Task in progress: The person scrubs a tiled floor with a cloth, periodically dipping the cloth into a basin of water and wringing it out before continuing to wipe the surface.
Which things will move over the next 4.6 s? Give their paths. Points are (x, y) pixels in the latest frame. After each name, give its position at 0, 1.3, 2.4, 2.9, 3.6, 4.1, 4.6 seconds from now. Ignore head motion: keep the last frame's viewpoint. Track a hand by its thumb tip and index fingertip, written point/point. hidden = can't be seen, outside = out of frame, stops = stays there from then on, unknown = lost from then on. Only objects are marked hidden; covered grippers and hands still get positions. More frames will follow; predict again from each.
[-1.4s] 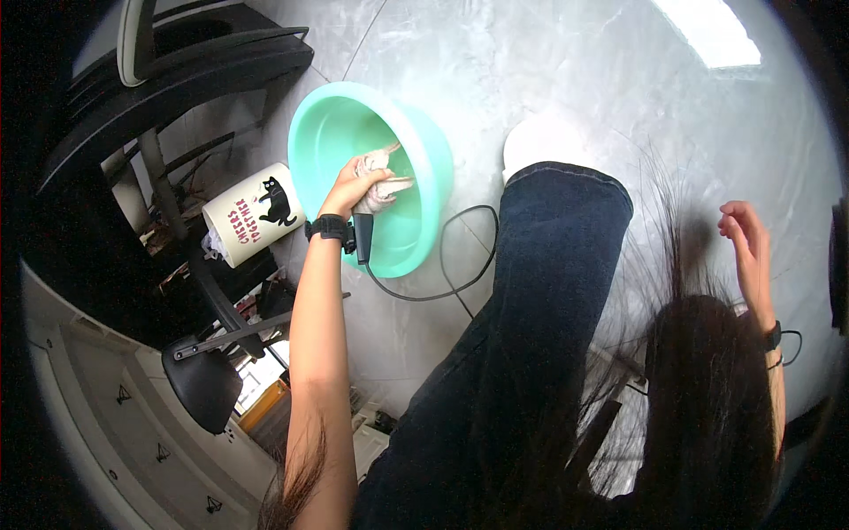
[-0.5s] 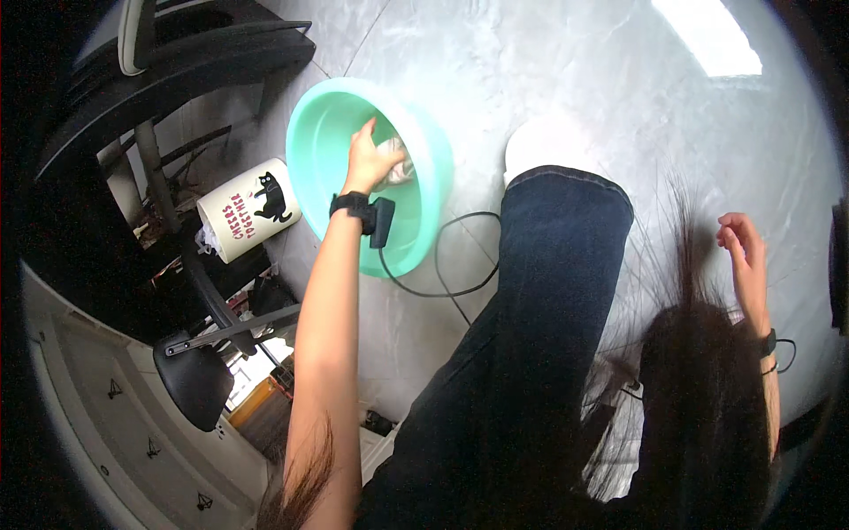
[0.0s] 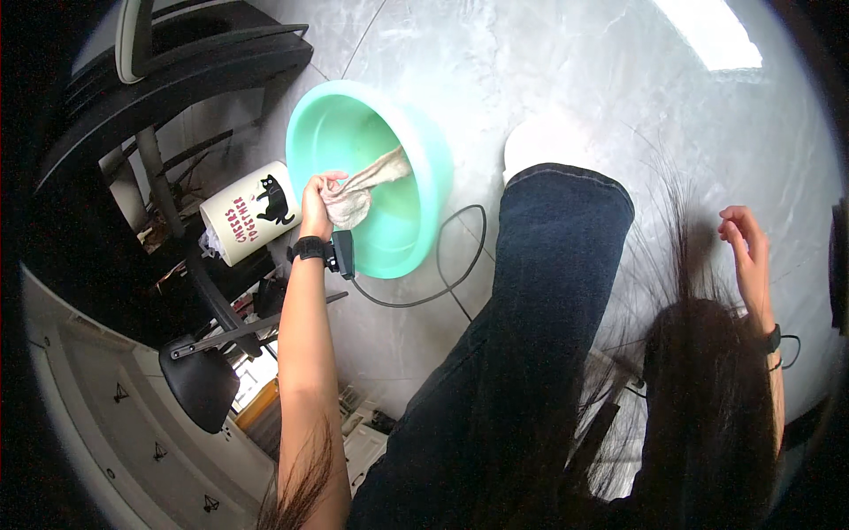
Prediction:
beige cleaning cloth: (358, 193) (352, 194) (358, 192) (372, 220) (362, 189) (368, 181) (364, 175)
left hand: (325, 178)/(341, 169) (311, 173)/(327, 186) (324, 160)/(345, 157) (373, 237)/(357, 222) (374, 188)/(366, 190) (372, 161)/(368, 169) (369, 153)/(365, 174)

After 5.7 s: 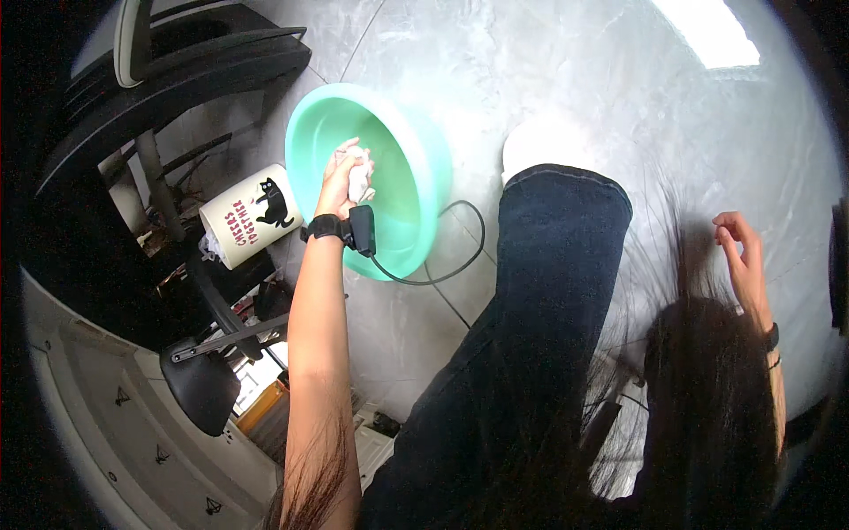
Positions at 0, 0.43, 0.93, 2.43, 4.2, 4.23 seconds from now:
beige cleaning cloth: (359, 179) (361, 177) (366, 165) (338, 176) (367, 261) (377, 260)
left hand: (356, 145)/(363, 141) (347, 135)/(361, 152) (350, 124)/(366, 140) (306, 163)/(332, 155) (350, 237)/(363, 238) (356, 238)/(368, 239)
right hand: (723, 224)/(719, 225) (723, 224)/(720, 226) (756, 208)/(752, 202) outside unknown

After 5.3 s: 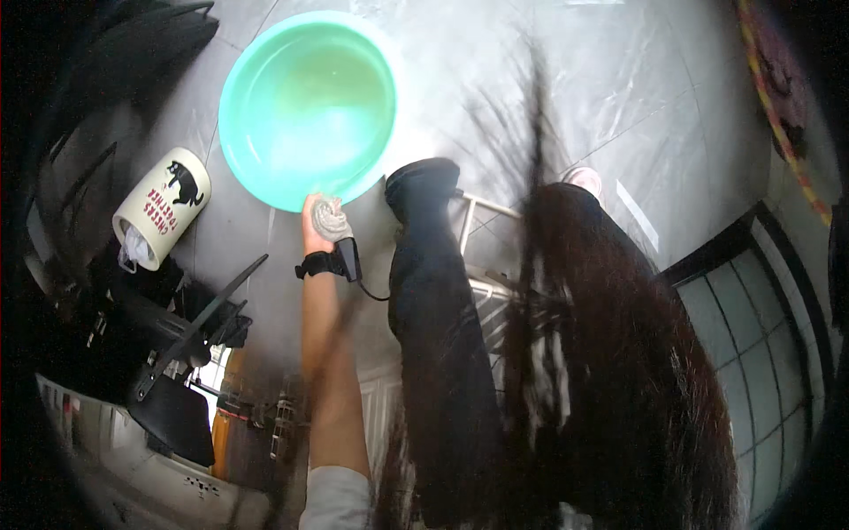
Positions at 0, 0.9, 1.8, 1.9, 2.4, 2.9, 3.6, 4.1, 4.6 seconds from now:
beige cleaning cloth: (330, 220) (289, 380) (368, 474) (388, 499) outside outside (359, 522) outside outside
green plastic basin: (310, 111) (225, 276) (385, 460) (450, 523) outside outside outside outside outside
left hand: (313, 190)/(323, 191) (259, 336)/(276, 338) (343, 449)/(359, 459) (363, 494)/(376, 503) outside outside (365, 528)/(367, 523) outside outside
right hand: (622, 422)/(625, 415) (619, 459)/(626, 450) (579, 413)/(580, 407) (589, 409)/(586, 402) (602, 511)/(601, 491) outside/(478, 526) (459, 529)/(460, 513) outside/(487, 517) (521, 525)/(526, 510)

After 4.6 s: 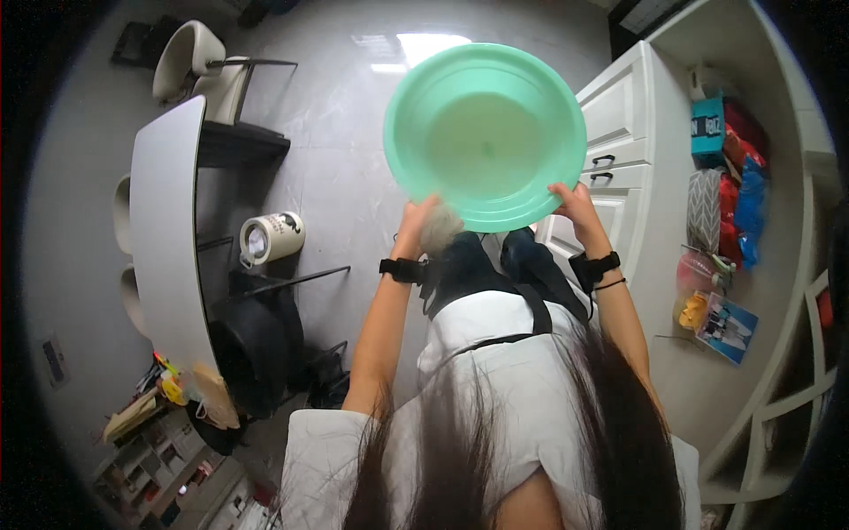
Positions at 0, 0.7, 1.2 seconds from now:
beige cleaning cloth: (440, 228) (475, 203) (449, 223)
green plastic basin: (484, 138) (536, 121) (538, 160)
left hand: (438, 193)/(441, 198) (477, 168)/(481, 175) (460, 188)/(465, 192)
right hand: (551, 180)/(548, 175) (591, 174)/(587, 169) (573, 241)/(573, 234)

